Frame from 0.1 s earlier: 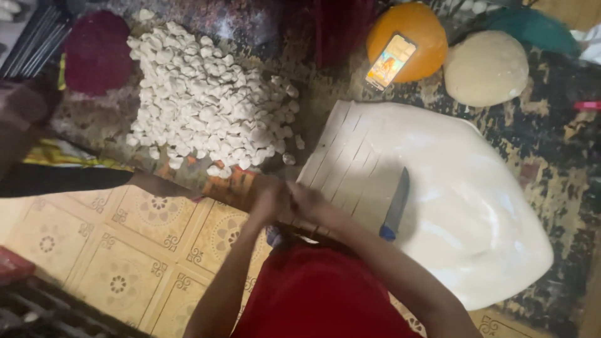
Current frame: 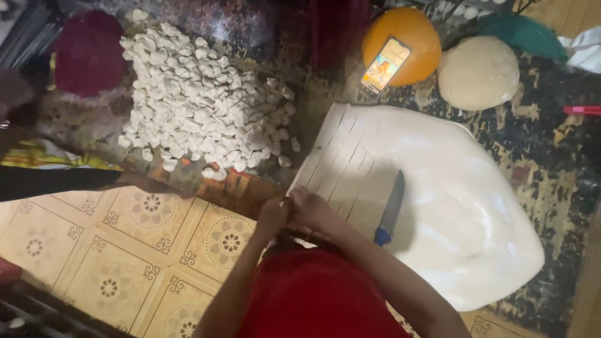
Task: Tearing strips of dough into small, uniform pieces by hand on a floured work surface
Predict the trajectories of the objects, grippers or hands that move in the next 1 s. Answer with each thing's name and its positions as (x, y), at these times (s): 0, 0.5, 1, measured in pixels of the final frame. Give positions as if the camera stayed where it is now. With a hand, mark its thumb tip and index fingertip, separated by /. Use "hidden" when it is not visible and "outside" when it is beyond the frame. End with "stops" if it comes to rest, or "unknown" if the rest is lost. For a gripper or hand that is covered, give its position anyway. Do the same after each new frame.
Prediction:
left hand: (290, 209)/(287, 208) (261, 161)/(245, 158) (287, 203)/(290, 213)
right hand: (289, 213)/(289, 203) (271, 220)/(273, 212) (292, 219)/(300, 200)

